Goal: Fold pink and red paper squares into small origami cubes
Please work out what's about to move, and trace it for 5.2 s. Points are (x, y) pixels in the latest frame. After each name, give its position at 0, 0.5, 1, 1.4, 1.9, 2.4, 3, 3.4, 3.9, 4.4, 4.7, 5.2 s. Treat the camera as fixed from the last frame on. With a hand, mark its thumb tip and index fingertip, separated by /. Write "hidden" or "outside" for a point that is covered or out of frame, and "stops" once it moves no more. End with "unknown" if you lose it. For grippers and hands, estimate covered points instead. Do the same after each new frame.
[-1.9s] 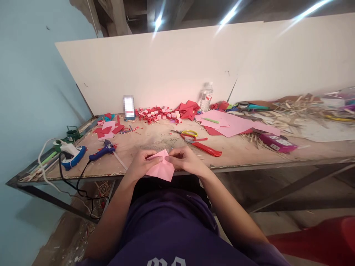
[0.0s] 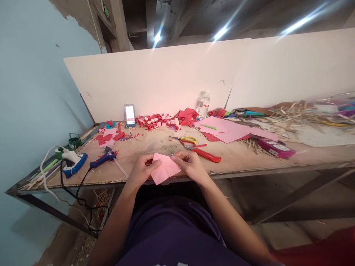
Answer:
left hand: (164, 161)/(164, 162) (158, 156)/(159, 156) (157, 155)/(158, 157) (157, 155)/(158, 157) (163, 161)/(164, 162) (165, 163)/(164, 168) (164, 164)/(165, 164) (165, 165)/(164, 168) (165, 167)/(163, 170) (164, 166)/(163, 169) (164, 165)/(162, 169) (163, 161)/(161, 164)
right hand: (170, 157)/(173, 163) (171, 157)/(172, 162) (175, 156)/(174, 162) (173, 160)/(170, 161) (166, 167)/(166, 171) (165, 165)/(166, 169) (167, 165)/(172, 171) (168, 162)/(171, 167) (170, 159)/(172, 168) (170, 159)/(170, 165) (172, 155)/(172, 165) (166, 164)/(170, 172)

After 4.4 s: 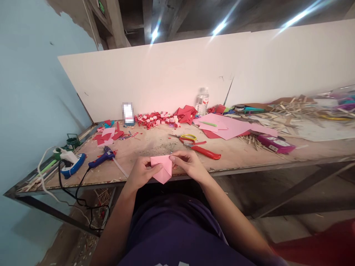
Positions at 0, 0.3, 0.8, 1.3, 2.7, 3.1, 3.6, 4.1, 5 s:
folded pink origami paper: (161, 168) (161, 168) (160, 163) (159, 161) (160, 156) (164, 160) (164, 163) (159, 161) (160, 161)
left hand: (163, 164)/(163, 168) (164, 164)/(162, 167) (162, 160)/(160, 163) (159, 157)/(158, 162) (156, 153)/(156, 160) (164, 159)/(165, 158) (167, 164)/(166, 167) (160, 159)/(158, 163) (161, 158)/(163, 161)
right hand: (169, 157)/(170, 163) (172, 153)/(172, 163) (166, 163)/(170, 171) (166, 163)/(168, 170) (174, 156)/(169, 158) (167, 159)/(170, 166) (163, 165)/(174, 170) (169, 161)/(175, 169) (167, 159)/(172, 169)

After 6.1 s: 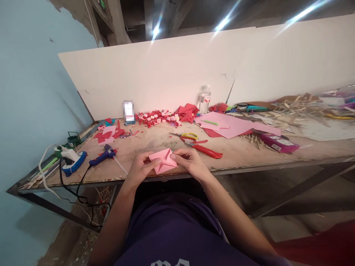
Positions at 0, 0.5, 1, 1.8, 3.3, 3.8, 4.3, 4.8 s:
folded pink origami paper: (163, 161) (166, 163) (167, 165) (166, 167) (167, 169) (169, 168) (168, 168) (166, 166)
left hand: (163, 159)/(160, 163) (161, 156)/(159, 156) (160, 156)/(161, 154) (158, 157)/(160, 156) (163, 158)/(164, 163) (162, 158)/(162, 162) (161, 157)/(161, 161) (164, 160)/(162, 166)
right hand: (170, 155)/(172, 162) (175, 150)/(174, 160) (170, 157)/(167, 155) (172, 157)/(167, 156) (168, 158)/(168, 162) (169, 156)/(171, 163) (168, 157)/(171, 164) (168, 159)/(178, 168)

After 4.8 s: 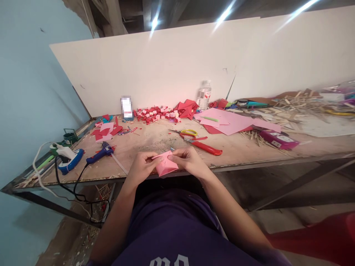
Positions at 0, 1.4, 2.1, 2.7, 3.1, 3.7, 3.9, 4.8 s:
folded pink origami paper: (165, 163) (165, 163) (166, 164) (167, 167) (167, 168) (163, 162) (161, 159) (163, 154)
left hand: (164, 158)/(161, 163) (163, 156)/(163, 161) (166, 160)/(160, 168) (167, 164)/(161, 170) (167, 165)/(159, 171) (164, 159)/(158, 165) (161, 157)/(158, 163) (161, 154)/(161, 157)
right hand: (167, 156)/(177, 165) (167, 157)/(175, 164) (167, 158)/(174, 166) (168, 157)/(167, 161) (167, 156)/(169, 160) (167, 156)/(169, 164) stops

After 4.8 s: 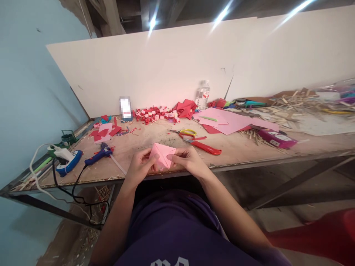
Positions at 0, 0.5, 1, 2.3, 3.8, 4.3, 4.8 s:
folded pink origami paper: (163, 155) (162, 156) (163, 156) (162, 153) (166, 147) stops
left hand: (161, 155)/(160, 157) (164, 158)/(161, 162) (165, 158)/(163, 164) (162, 157)/(160, 165) (157, 152)/(158, 161) stops

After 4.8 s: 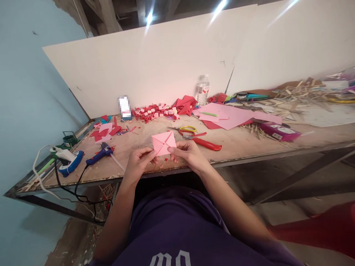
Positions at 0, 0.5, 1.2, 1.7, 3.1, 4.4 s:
folded pink origami paper: (164, 144) (164, 151) (158, 155) (158, 158) (158, 157) (155, 153)
left hand: (157, 151)/(158, 157) (161, 155)/(162, 150) (158, 155)/(158, 147) (158, 152)/(157, 156) (162, 156)/(158, 162) (159, 152)/(155, 161)
right hand: (168, 151)/(170, 156) (167, 154)/(172, 159) (165, 156)/(169, 161) (165, 157)/(167, 161) (165, 153)/(169, 160) (162, 158)/(166, 164)

